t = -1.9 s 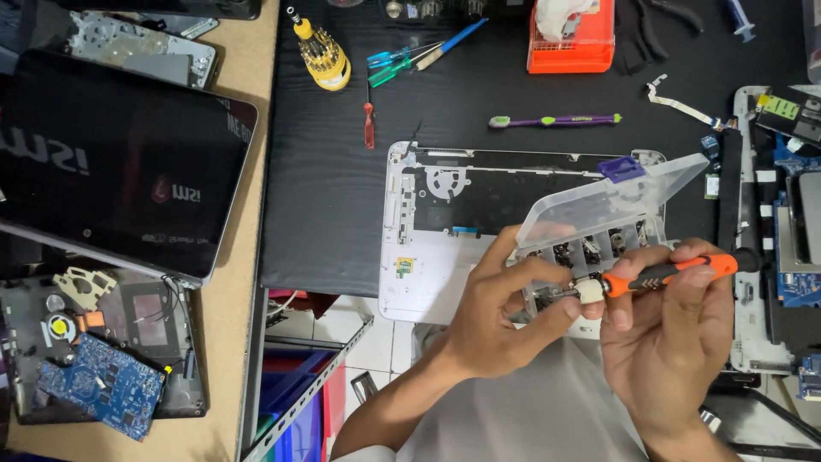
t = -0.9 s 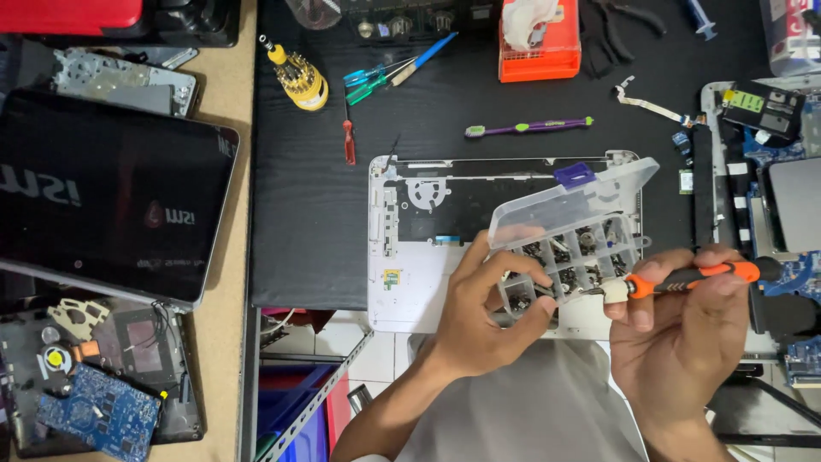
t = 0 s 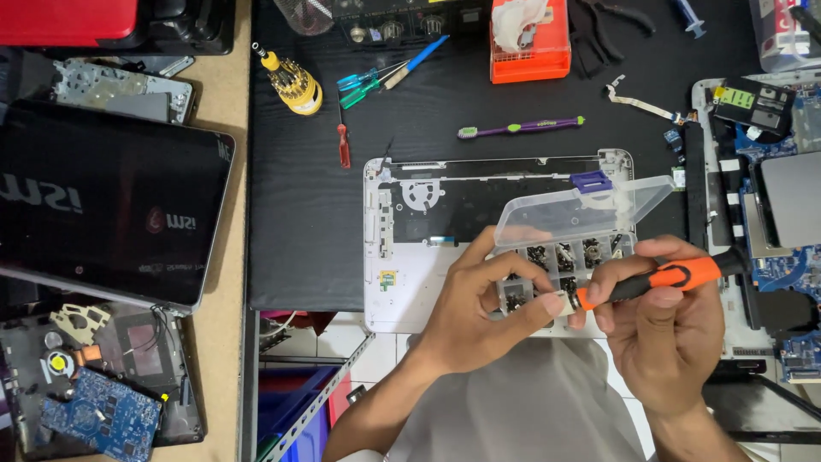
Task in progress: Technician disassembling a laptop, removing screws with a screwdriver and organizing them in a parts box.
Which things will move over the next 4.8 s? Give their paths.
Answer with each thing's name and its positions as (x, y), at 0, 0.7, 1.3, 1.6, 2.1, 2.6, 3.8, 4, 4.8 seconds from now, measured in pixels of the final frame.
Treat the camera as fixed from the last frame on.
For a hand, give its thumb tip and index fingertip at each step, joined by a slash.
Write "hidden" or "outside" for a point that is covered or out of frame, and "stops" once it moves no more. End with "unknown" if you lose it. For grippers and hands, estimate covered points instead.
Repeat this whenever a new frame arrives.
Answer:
orange and black screwdriver: (645, 282) (636, 284) (637, 286) (635, 288) (647, 290) (653, 293) (617, 296) (618, 300) (682, 299)
clear plastic screw organizer box: (567, 249) (559, 251) (557, 252) (554, 252) (553, 253) (560, 261) (559, 262) (560, 264) (512, 255)
left hand: (557, 300)/(551, 294) (541, 290)/(535, 304) (540, 290)/(533, 301) (536, 293)/(530, 300) (533, 289)/(529, 299) (531, 297)/(537, 301) (523, 302)/(529, 310) (522, 306)/(528, 314) (490, 291)/(502, 291)
right hand: (665, 292)/(642, 253) (656, 287)/(634, 254) (656, 294)/(638, 259) (654, 294)/(634, 258) (672, 298)/(652, 259) (678, 301)/(655, 260) (635, 301)/(613, 263) (638, 308)/(613, 270) (722, 305)/(698, 261)

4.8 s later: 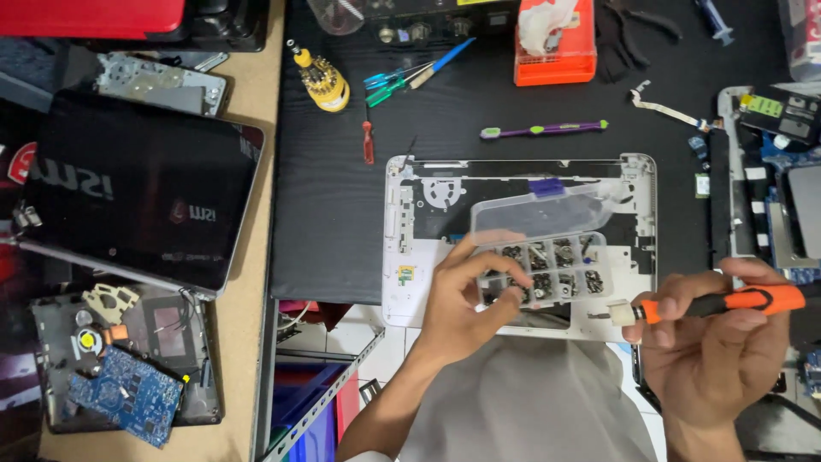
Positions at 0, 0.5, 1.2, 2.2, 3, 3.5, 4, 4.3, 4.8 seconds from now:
orange and black screwdriver: (708, 304) (576, 249) (525, 238) (554, 258) (571, 273) (536, 191) (500, 131) (487, 120) (464, 136)
clear plastic screw organizer box: (540, 252) (342, 221) (322, 227) (312, 231) stops
white laptop palmrest case: (518, 248) (518, 248) (518, 248) (518, 248) (518, 248) (518, 248) (518, 248) (518, 248) (537, 239)
left hand: (513, 288)/(526, 288) (317, 250)/(326, 237) (318, 254)/(312, 239) (484, 324)/(487, 319) (461, 297)/(460, 295) (402, 253)/(403, 244) (383, 167)/(388, 161) (389, 166)/(392, 160) (405, 177)/(411, 162)
right hand: (750, 311)/(726, 267) (609, 243)/(587, 240) (551, 232)/(526, 205) (580, 251)/(543, 220) (593, 277)/(578, 259) (541, 187)/(541, 183) (498, 121)/(505, 122) (482, 114)/(490, 110) (454, 136)/(464, 128)

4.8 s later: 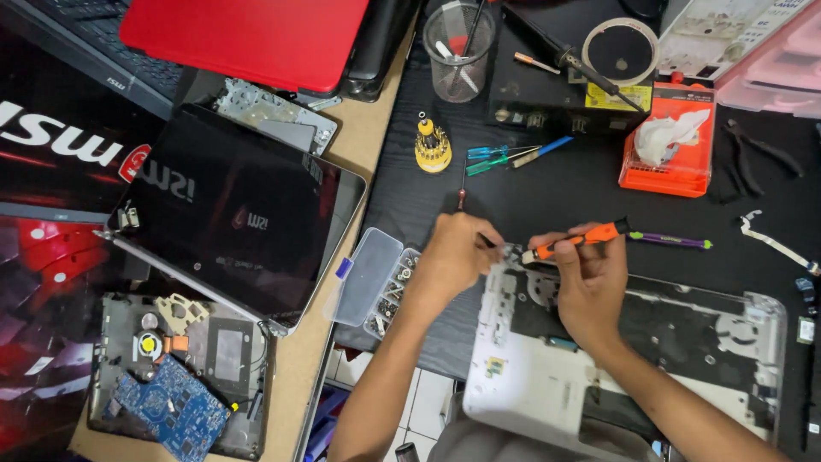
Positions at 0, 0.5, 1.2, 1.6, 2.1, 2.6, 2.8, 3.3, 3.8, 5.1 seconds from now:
orange and black screwdriver: (572, 241) (566, 252) (553, 258) (526, 253) hidden hidden hidden hidden hidden hidden
white laptop palmrest case: (623, 354) (642, 367) (640, 372) (639, 376) (641, 378) (640, 376) (639, 380) stops
left hand: (496, 260)/(504, 247) (516, 264)/(522, 254) (513, 264)/(518, 255) (510, 261)/(515, 257) (508, 271)/(513, 258) (492, 270)/(506, 247) (494, 271)/(500, 244) (495, 259)/(511, 242) (489, 267)/(511, 242) (505, 285)/(500, 235)
right hand: (564, 240)/(572, 232) (548, 254)/(556, 244) (530, 260)/(541, 251) (513, 265)/(514, 234) (542, 269)/(518, 265) (527, 254)/(523, 265) (532, 265)/(530, 281) (524, 257)/(527, 270) (529, 265)/(524, 281) (502, 269)/(508, 271)

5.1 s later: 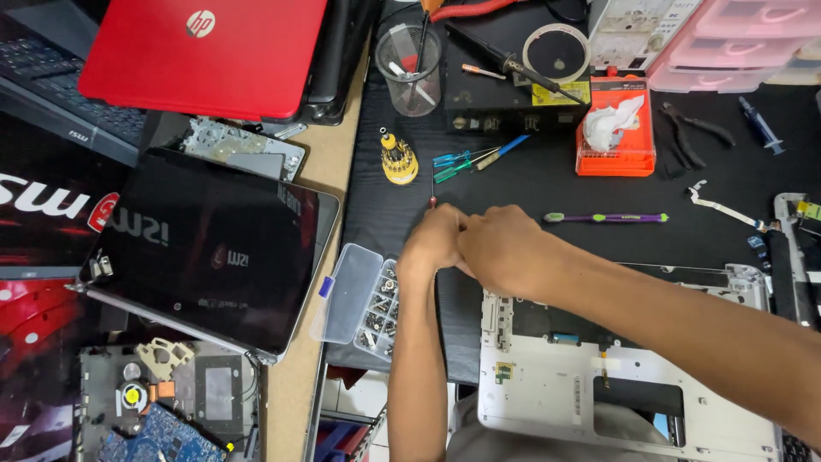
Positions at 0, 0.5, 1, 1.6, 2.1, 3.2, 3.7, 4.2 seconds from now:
orange and black screwdriver: hidden hidden hidden (535, 256) (679, 284) (613, 272) (557, 250) (533, 247)
white laptop palmrest case: (625, 358) (627, 355) (627, 354) (639, 357) (642, 356) (637, 354) (629, 352) (621, 348)
left hand: (487, 282)/(476, 236) (469, 243)/(477, 237) (464, 247)/(468, 227) (494, 264)/(500, 252) (513, 266)/(509, 263) (495, 276)/(501, 256) (493, 278)/(489, 252) (490, 275)/(489, 257)
right hand: (480, 265)/(486, 266) (467, 255)/(472, 256) (476, 271)/(477, 245) (556, 260)/(567, 263) (663, 285)/(657, 307) (601, 283)/(612, 264) (544, 257)/(545, 244) (519, 256)/(519, 241)

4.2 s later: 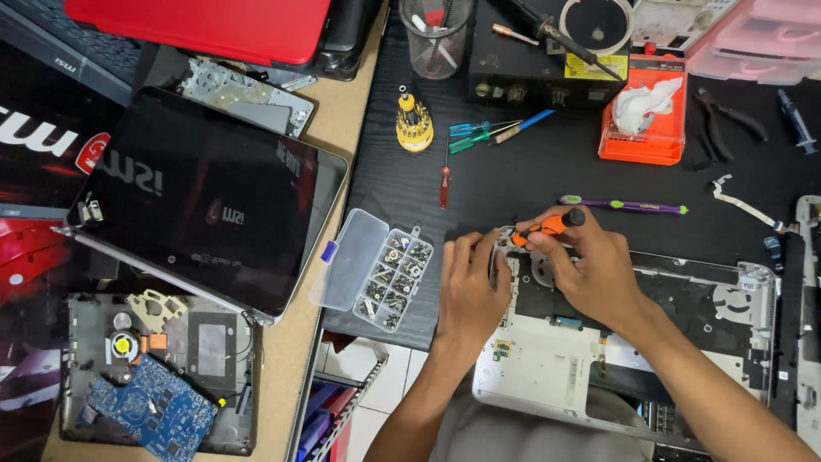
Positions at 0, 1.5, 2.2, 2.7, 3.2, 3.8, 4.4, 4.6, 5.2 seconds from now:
orange and black screwdriver: (546, 227) hidden (531, 238) (675, 278) (682, 308) (649, 288) (555, 230) (542, 227) (537, 222)
left hand: (497, 252)/(498, 234) (496, 258)/(492, 241) (492, 260)/(496, 240) (510, 242)/(509, 231) (499, 235)/(512, 235) (503, 237)/(507, 225) (497, 227)/(503, 221) (501, 229)/(503, 227) (503, 232)/(503, 225)
right hand: (531, 235)/(533, 219) (515, 240)/(508, 244) (534, 243)/(541, 230) (673, 280)/(672, 271) (679, 309)/(671, 299) (642, 293)/(653, 283) (547, 236)/(545, 219) (532, 234)/(533, 217) (527, 232)/(527, 214)

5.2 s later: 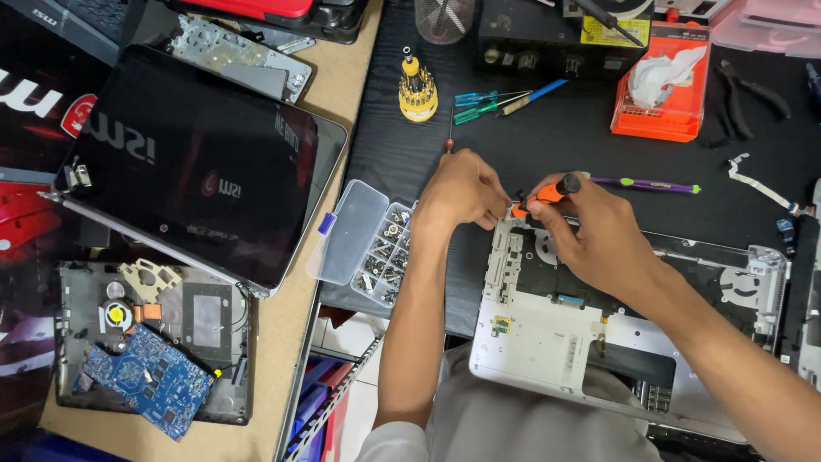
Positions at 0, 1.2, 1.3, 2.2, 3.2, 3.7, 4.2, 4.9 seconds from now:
orange and black screwdriver: (545, 195) (509, 215) hidden hidden hidden hidden hidden hidden
left hand: (509, 206)/(509, 199) (495, 218)/(501, 200) (494, 229)/(495, 187) (484, 206)/(485, 183) (476, 211)/(497, 192) (474, 199)/(492, 171) (491, 199)/(503, 193) (482, 205)/(500, 195)
right hand: (534, 206)/(535, 186) (544, 210)/(507, 212) (528, 215)/(502, 228) (497, 200)/(501, 214) (517, 204)/(517, 223) (494, 200)/(499, 221) (505, 209)/(505, 222) (514, 209)/(521, 236)

